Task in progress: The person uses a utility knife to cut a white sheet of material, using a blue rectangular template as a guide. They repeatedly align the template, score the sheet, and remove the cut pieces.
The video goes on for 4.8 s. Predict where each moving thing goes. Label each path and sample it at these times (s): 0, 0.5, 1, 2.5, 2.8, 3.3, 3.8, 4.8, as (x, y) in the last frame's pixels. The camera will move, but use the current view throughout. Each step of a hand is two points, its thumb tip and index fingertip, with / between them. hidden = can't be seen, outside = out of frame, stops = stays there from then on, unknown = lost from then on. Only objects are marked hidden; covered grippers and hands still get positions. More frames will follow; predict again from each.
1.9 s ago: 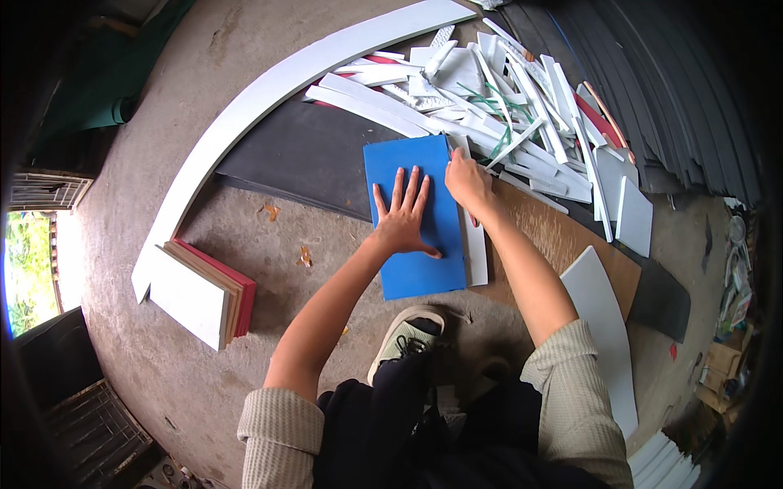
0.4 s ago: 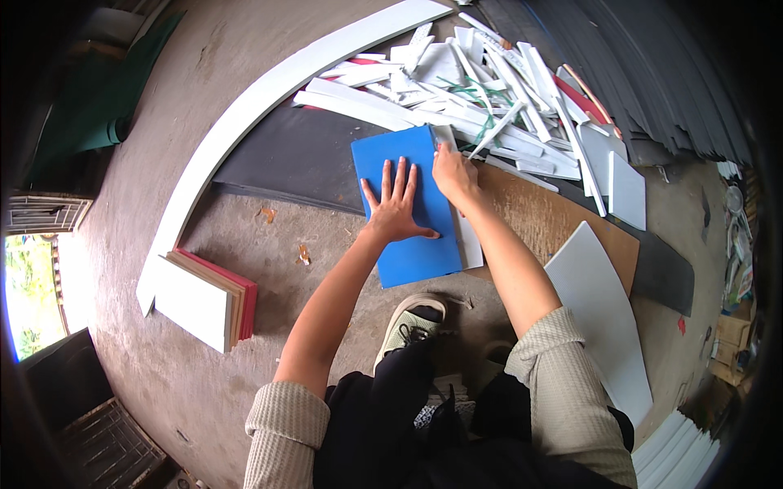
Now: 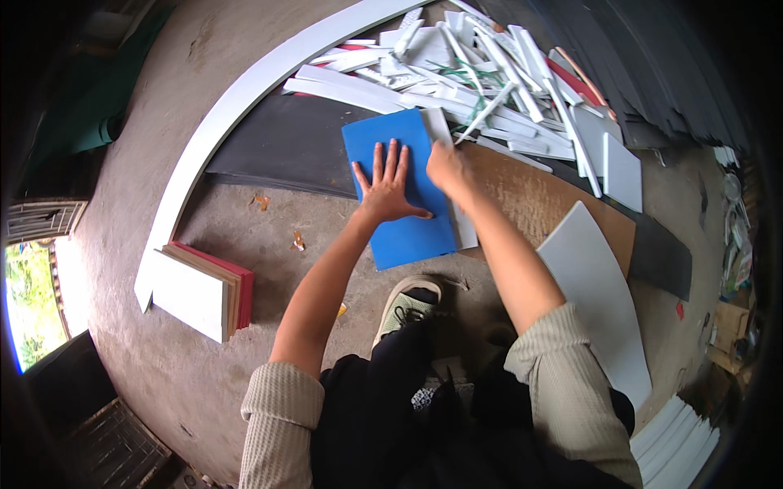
blue rectangular template: (399, 189) (406, 186) hidden (399, 187) (369, 174) (355, 179) stops
red utility knife: (445, 171) (443, 167) (442, 162) (471, 189) (488, 178) (597, 151) (585, 176) (564, 169)
white rectangular sheet: (460, 214) (460, 214) (460, 214) (453, 174) (444, 176) (537, 147) (535, 241) (527, 238)
right hand: (438, 157)/(442, 156) (466, 280)/(474, 277) (429, 134)/(437, 135) (452, 180)/(464, 175) (467, 172)/(483, 168) (585, 145)/(599, 138) (582, 178)/(584, 174) (567, 177)/(567, 173)

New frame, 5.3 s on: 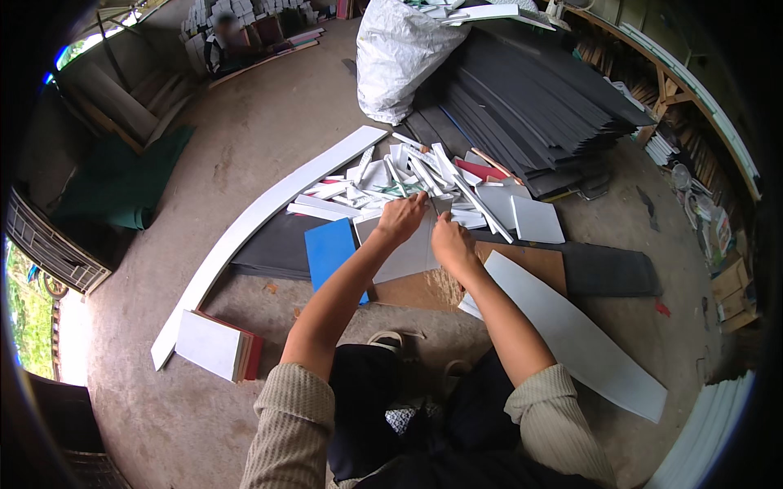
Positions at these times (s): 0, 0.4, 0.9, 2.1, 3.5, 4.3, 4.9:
red utility knife: (439, 221) (447, 248) (454, 276) (434, 268) (450, 287) (429, 271) (429, 271)
white rectangular sheet: (407, 251) (408, 254) (407, 253) (403, 241) (373, 222) (359, 254) (218, 304)
left hand: (426, 208)/(421, 195) (428, 218)/(426, 197) (429, 218)/(427, 201) (437, 223)/(430, 211) (337, 197)/(332, 199) (305, 266)/(306, 267) (239, 351)/(232, 351)
right hand: (440, 224)/(447, 220) (442, 227)/(446, 225) (441, 239)/(446, 238) (431, 275)/(435, 276) (444, 268)/(453, 267) (436, 202)/(438, 205) (266, 306)/(267, 301)

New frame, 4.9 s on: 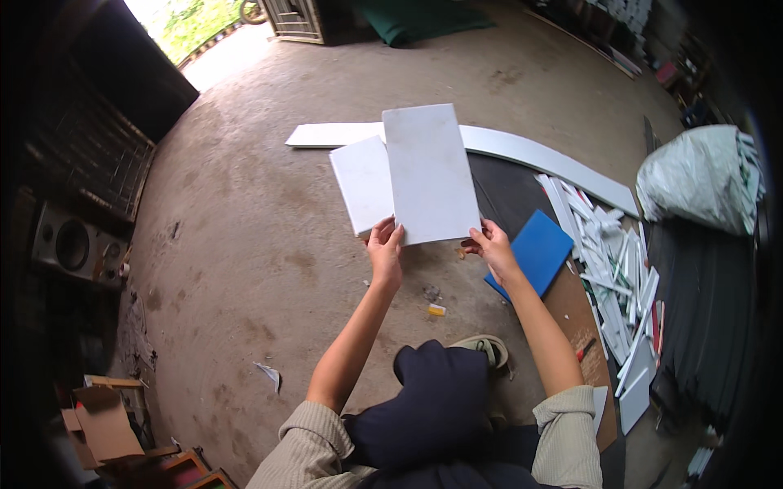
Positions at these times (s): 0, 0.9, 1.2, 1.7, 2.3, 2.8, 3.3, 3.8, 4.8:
blue rectangular template: (535, 254) (535, 254) (535, 254) (535, 254) (535, 254) (535, 254) (535, 254) (535, 254) (576, 277)
red utility knife: (584, 351) (584, 351) (582, 354) (601, 411) outside (636, 476) (556, 446) (596, 388) (590, 393)
white rectangular sheet: (431, 174) (375, 185) stops
long tapered white sheet: (598, 406) (598, 406) (598, 406) (598, 406) (614, 474) (695, 430) (620, 400) (605, 388) (602, 394)
left hand: (401, 227)/(391, 217) (514, 294)/(519, 280) (515, 310)/(524, 300) (567, 351)/(577, 345) (624, 404)/(627, 398) (692, 323)/(703, 308) (555, 291)/(567, 289) (523, 306)/(535, 299) (562, 321)/(559, 306)
right hand: (471, 228)/(470, 222) (588, 328)/(591, 324) (559, 357)/(577, 356) (591, 410)/(600, 409) outside outside/(640, 483) (574, 448)/(567, 446) (584, 393)/(599, 392) (580, 331)/(583, 328)

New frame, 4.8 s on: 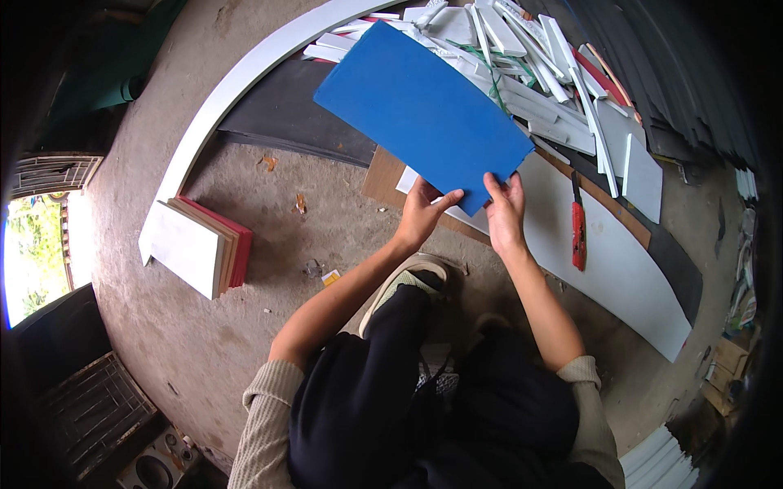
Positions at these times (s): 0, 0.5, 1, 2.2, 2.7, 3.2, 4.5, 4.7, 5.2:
blue rectangular template: (425, 116) (481, 177) (486, 182) (484, 184) (482, 185) (482, 183) stops
left hand: (454, 184)/(441, 164) (403, 158)/(404, 144) (413, 173)/(416, 154) (415, 174)/(424, 133) (413, 175)/(423, 131) (416, 173)/(419, 124) (410, 180)/(416, 156) (413, 155)/(414, 132) (417, 152)/(420, 129)
right hand: (492, 175)/(497, 162) (541, 218)/(544, 206) (547, 219)/(560, 212) (540, 226)/(559, 213) (539, 226)/(559, 214) (536, 224)/(556, 211) (533, 224)/(555, 206) stops

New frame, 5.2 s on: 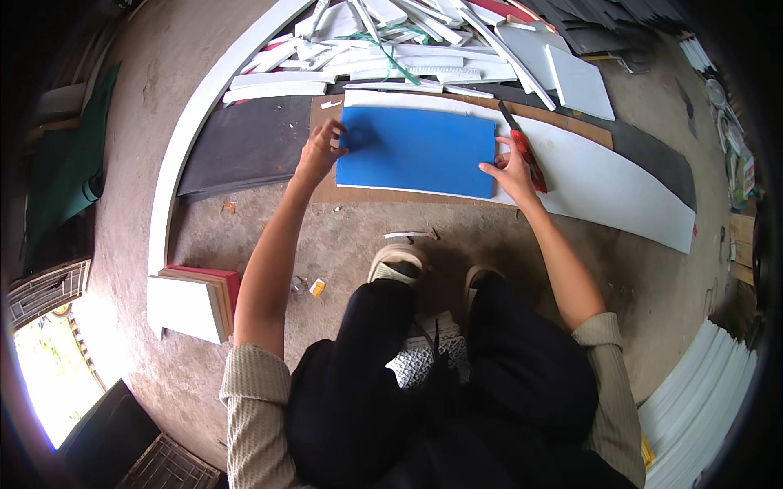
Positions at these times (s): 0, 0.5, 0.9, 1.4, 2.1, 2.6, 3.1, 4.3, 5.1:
blue rectangular template: (417, 152) (416, 150) (420, 150) hidden hidden (423, 136) hidden (434, 120) (436, 114)
red utility knife: (524, 148) (524, 148) (518, 141) (535, 135) (505, 141) (501, 166) (497, 212) (518, 161) (520, 157)
left hand: (348, 146)/(343, 125) (341, 151)/(346, 143) (475, 209)/(486, 151) unknown
right hand: (481, 168)/(497, 142) (478, 165)/(493, 143) (511, 160)/(526, 136) (526, 139)/(535, 140) (497, 150)/(502, 149) (490, 164)/(498, 165) (480, 225)/(490, 223) (511, 151)/(514, 153) (512, 147)/(515, 150)

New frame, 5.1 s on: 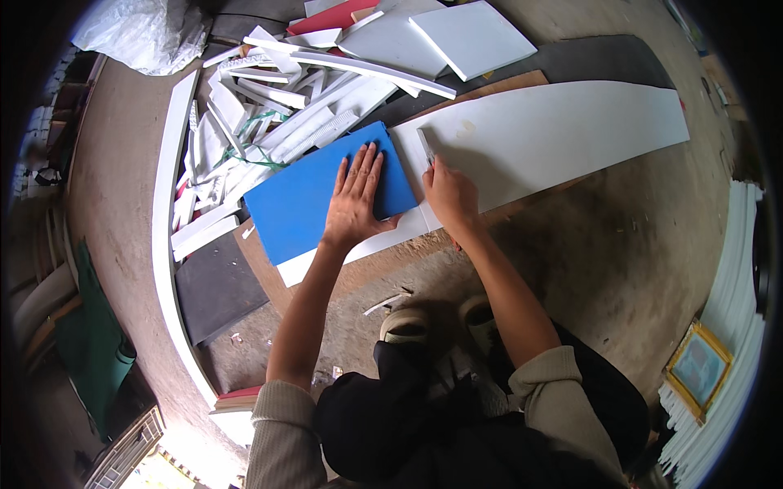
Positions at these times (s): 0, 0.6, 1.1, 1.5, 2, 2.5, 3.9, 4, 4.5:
blue rectangular template: (328, 193) (325, 194) (323, 193) (323, 195) (328, 192) (279, 222) (262, 235) stops
red utility knife: (438, 178) (425, 179) (408, 163) (422, 192) (451, 253) (432, 176) (418, 182) (422, 190) (451, 245)
left hand: (398, 212)/(381, 152) (396, 210)/(377, 154) (398, 211)/(378, 155) (399, 210)/(378, 155) (399, 205)/(382, 150) (361, 221)/(339, 188) (389, 158)/(385, 127) stops
right hand: (428, 166)/(434, 166) (414, 158)/(423, 156) (401, 162)/(411, 159) (412, 182)/(418, 181) (446, 268)/(455, 262) (428, 176)/(436, 174) (423, 197)/(429, 194) (428, 208)/(434, 205) (447, 265)/(455, 257)

